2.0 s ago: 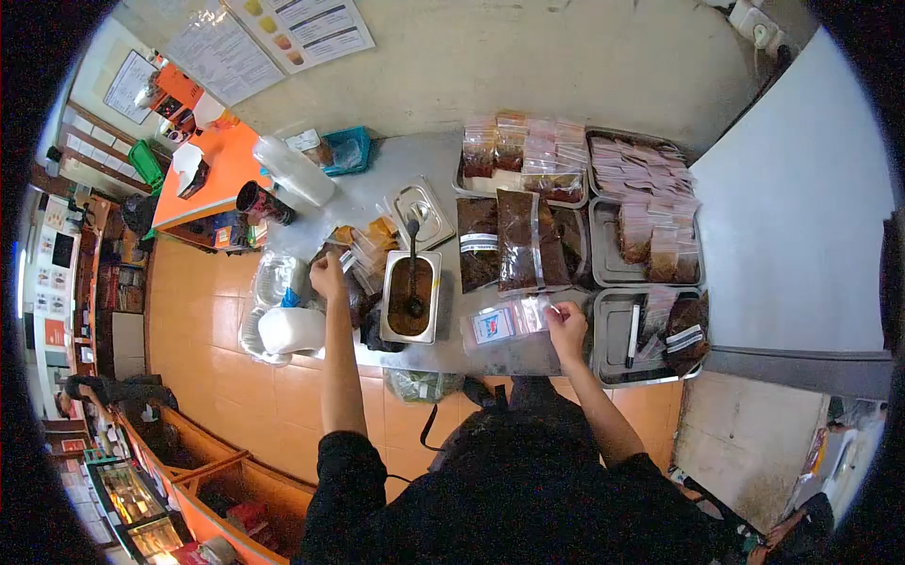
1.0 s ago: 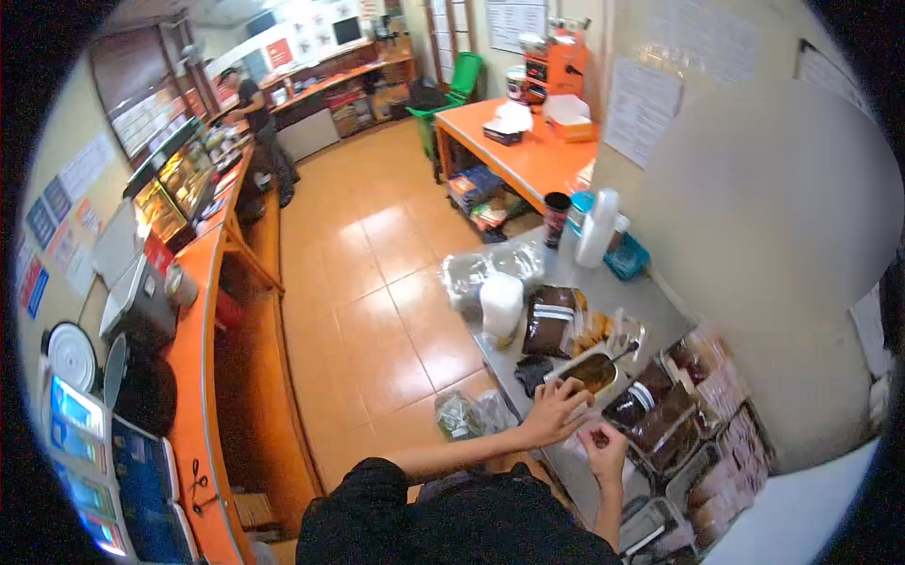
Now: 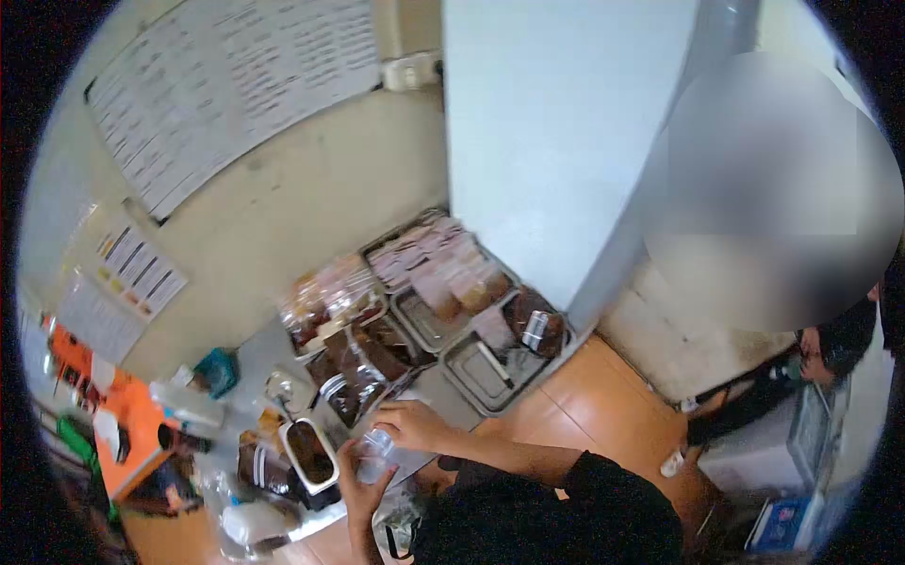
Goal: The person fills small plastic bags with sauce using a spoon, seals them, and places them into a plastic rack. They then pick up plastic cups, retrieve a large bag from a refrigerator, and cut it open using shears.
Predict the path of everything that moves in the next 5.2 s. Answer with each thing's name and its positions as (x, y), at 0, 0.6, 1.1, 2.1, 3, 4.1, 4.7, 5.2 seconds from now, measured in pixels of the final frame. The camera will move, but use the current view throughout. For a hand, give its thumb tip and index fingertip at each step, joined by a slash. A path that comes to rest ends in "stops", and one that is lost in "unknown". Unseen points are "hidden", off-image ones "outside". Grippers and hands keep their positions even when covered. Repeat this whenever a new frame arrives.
black sauce ladle: (294, 428) (294, 428) (296, 434) (300, 448) (325, 446) (361, 465) (343, 450) (332, 437)
small clear zip bag: (373, 452) (399, 429) (402, 430) (279, 463) (296, 453) (300, 460) (279, 464) (268, 469)
left hand: (395, 469)/(357, 443) (399, 453)/(381, 438) (421, 436)/(403, 420) (283, 454)/(261, 456) (303, 446)/(279, 443) (304, 452)/(287, 448) (283, 453)/(271, 454) (273, 464)/(257, 463)
right hand: (379, 429)/(376, 425) (416, 417)/(416, 411) (411, 424)/(413, 416) (311, 447)/(308, 445) (345, 457)/(332, 449) (376, 450)/(369, 461) (368, 429)/(359, 439) (361, 410)/(352, 420)

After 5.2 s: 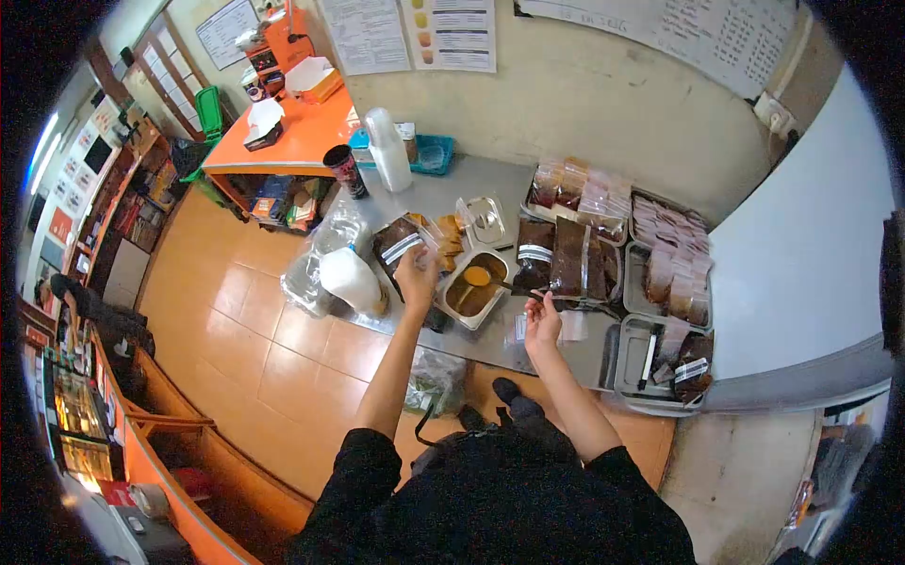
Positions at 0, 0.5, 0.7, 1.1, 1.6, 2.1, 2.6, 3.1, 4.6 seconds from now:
black sauce ladle: (509, 287) (522, 264) (520, 275) (525, 252) (521, 265) (519, 250) (518, 252) (520, 250) (484, 270)
small clear zip bag: (426, 257) (425, 274) (430, 276) (438, 271) (444, 275) (465, 266) (466, 265) (465, 257) (448, 264)
left hand: (436, 257)/(422, 244) (441, 274)/(419, 256) (445, 283)/(424, 261) (453, 281)/(431, 254) (458, 284)/(432, 256) (485, 279)/(454, 242) (485, 275)/(457, 237) (489, 272)/(459, 234) (468, 271)/(452, 263)
right hand: (552, 291)/(535, 291) (570, 268)/(552, 267) (565, 278)/(549, 278) (576, 259)/(559, 257) (568, 272)/(551, 271) (574, 251)/(553, 251) (575, 246)/(553, 249) (566, 247)/(545, 246) (493, 266)/(504, 251)

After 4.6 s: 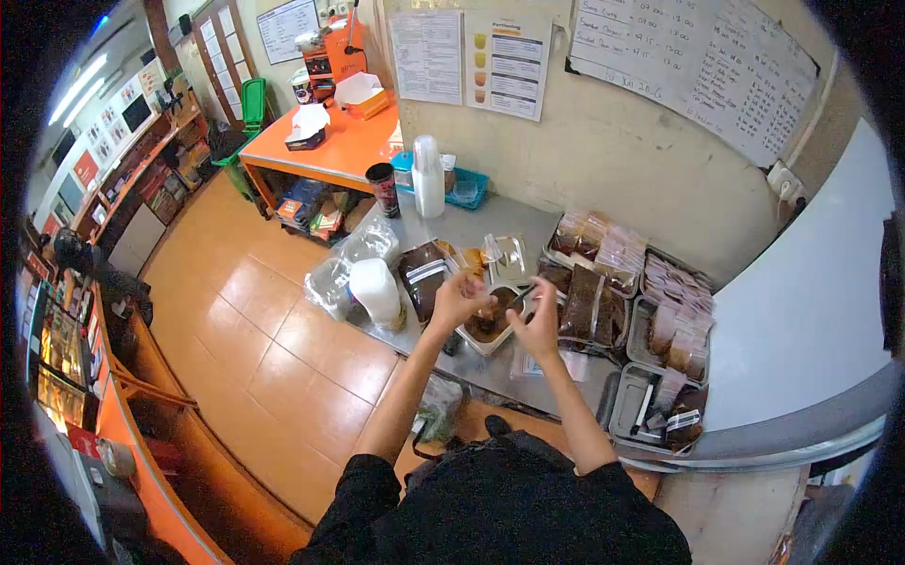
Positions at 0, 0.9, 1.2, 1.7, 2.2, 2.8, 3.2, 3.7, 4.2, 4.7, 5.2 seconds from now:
small clear zip bag: (474, 290) (503, 300) (503, 290) (466, 237) (438, 257) (447, 245) (421, 253) (420, 248) hidden hidden hidden
bunch of small yellow sauce bags: (467, 260) (467, 260) (467, 260) (467, 260) (467, 260) (448, 269) (423, 274) (422, 267) (434, 265) (418, 269) (423, 257)
left hand: (491, 299)/(478, 290) (500, 294)/(498, 293) (503, 284)/(503, 283) (457, 238)/(456, 239) (425, 244)/(423, 240) (431, 241)/(445, 234) (407, 249)/(414, 241) (403, 243)/(414, 236) (421, 243)/(437, 240) (401, 245)/(413, 238) (408, 234)/(421, 227)
right hand: (517, 297)/(528, 284) (518, 296)/(523, 290) (517, 286)/(521, 281) (539, 251)/(544, 252) (486, 231)/(488, 229) (457, 219)/(453, 218) (453, 226)/(457, 226) (456, 221)/(454, 218) (442, 226)/(438, 223) (455, 260)/(468, 254) (470, 216)/(465, 214)

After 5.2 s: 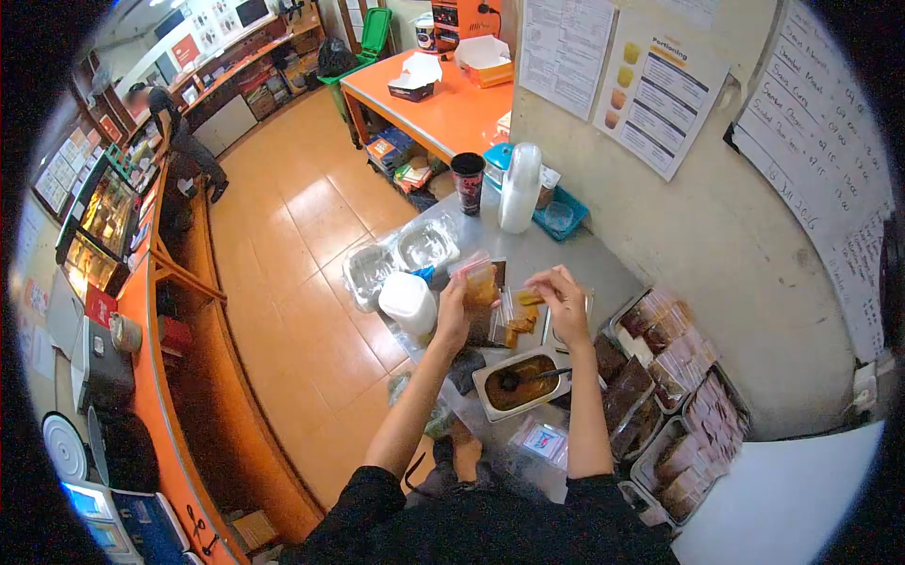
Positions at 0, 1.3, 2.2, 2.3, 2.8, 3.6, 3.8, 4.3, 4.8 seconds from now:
bunch of small yellow sauce bags: (478, 285) (475, 283) (480, 289) (473, 287) (477, 287) (494, 307) (490, 310) (465, 293) (463, 309)
left hand: (462, 270)/(481, 264) (455, 271)/(471, 267) (461, 273)/(473, 274) (456, 272)/(468, 274) (461, 274)/(473, 272) (476, 292)/(497, 288) (482, 290)/(495, 289) (444, 278)/(455, 276) (442, 292)/(457, 292)
right hand: (540, 282)/(535, 278) (539, 278)/(541, 282) (525, 279)/(534, 275) (513, 300)/(523, 295) (526, 298)/(530, 296) (510, 285)/(514, 284) (504, 284)/(509, 282) (501, 301)/(517, 291) (502, 308)/(506, 310)

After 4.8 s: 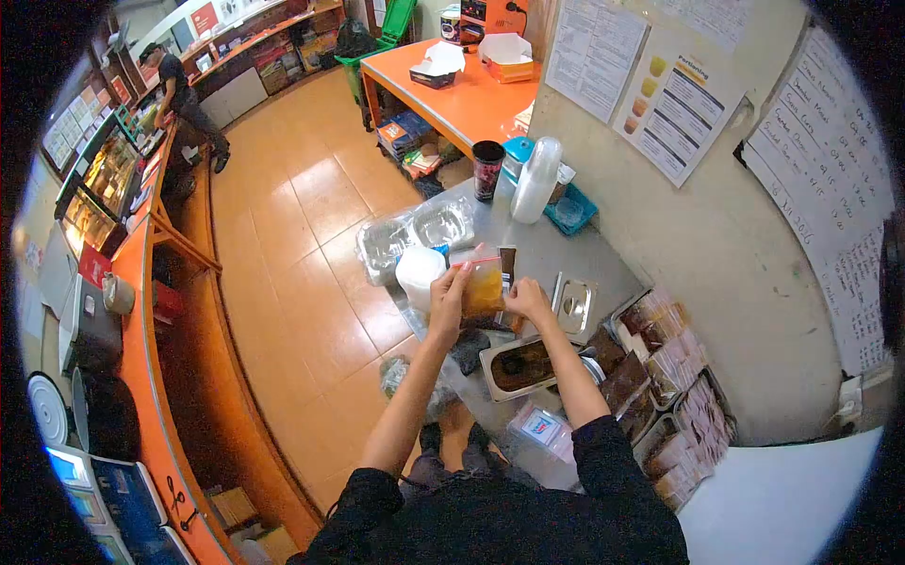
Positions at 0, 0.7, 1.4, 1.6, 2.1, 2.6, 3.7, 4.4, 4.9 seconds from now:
bunch of small yellow sauce bags: (481, 285) (471, 293) (474, 293) (471, 297) (463, 315) (310, 354) (159, 163) (201, 82) (199, 75)
left hand: (465, 265)/(478, 267) (457, 272)/(469, 275) (459, 275)/(472, 279) (457, 278)/(470, 283) (447, 297)/(461, 294) (289, 335)/(311, 322) (159, 162)/(157, 148) (201, 82)/(202, 74) (195, 74)/(194, 76)
right hand: (511, 292)/(515, 295) (539, 290)/(539, 291) (507, 306)/(516, 303) (492, 304)/(507, 297) (535, 297)/(543, 293) (396, 314)/(401, 304) (162, 155)/(155, 153) (205, 77)/(198, 77) (200, 73)/(196, 74)

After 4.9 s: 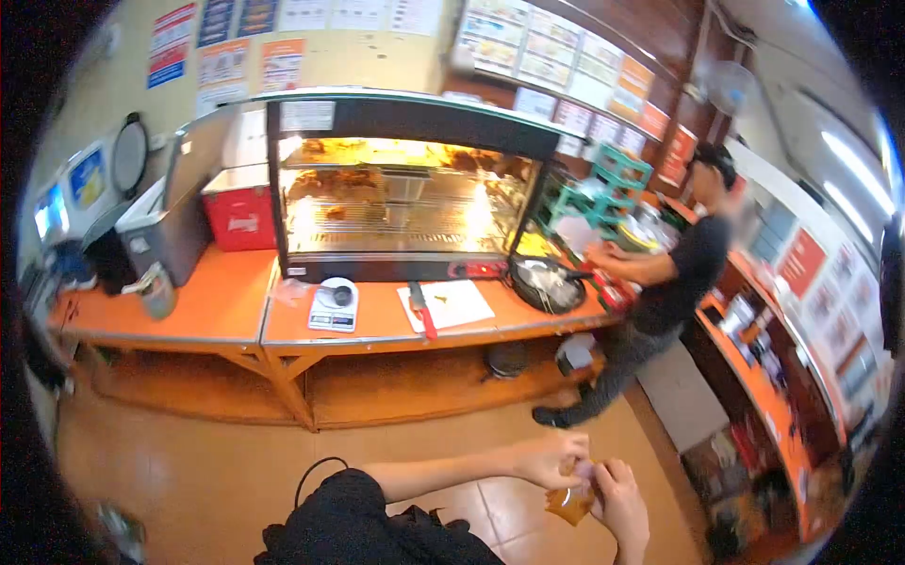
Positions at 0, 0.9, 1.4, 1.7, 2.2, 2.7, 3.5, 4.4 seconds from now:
bunch of small yellow sauce bags: (571, 496) (717, 356) (737, 315) (719, 269) (668, 212) (623, 198) (606, 196) (613, 196)
left hand: (584, 478)/(576, 471) (715, 349)/(714, 343) (733, 310)/(734, 307) (717, 274)/(717, 268) (694, 281)/(691, 275) (663, 177)/(661, 170) (685, 169)/(683, 165) (688, 170)/(688, 164)
right hand: (594, 488)/(594, 472) (725, 348)/(726, 343) (740, 317)/(741, 310) (722, 267)/(721, 261) (670, 207)/(668, 203) (625, 192)/(623, 190) (609, 191)/(606, 183) (615, 196)/(615, 195)

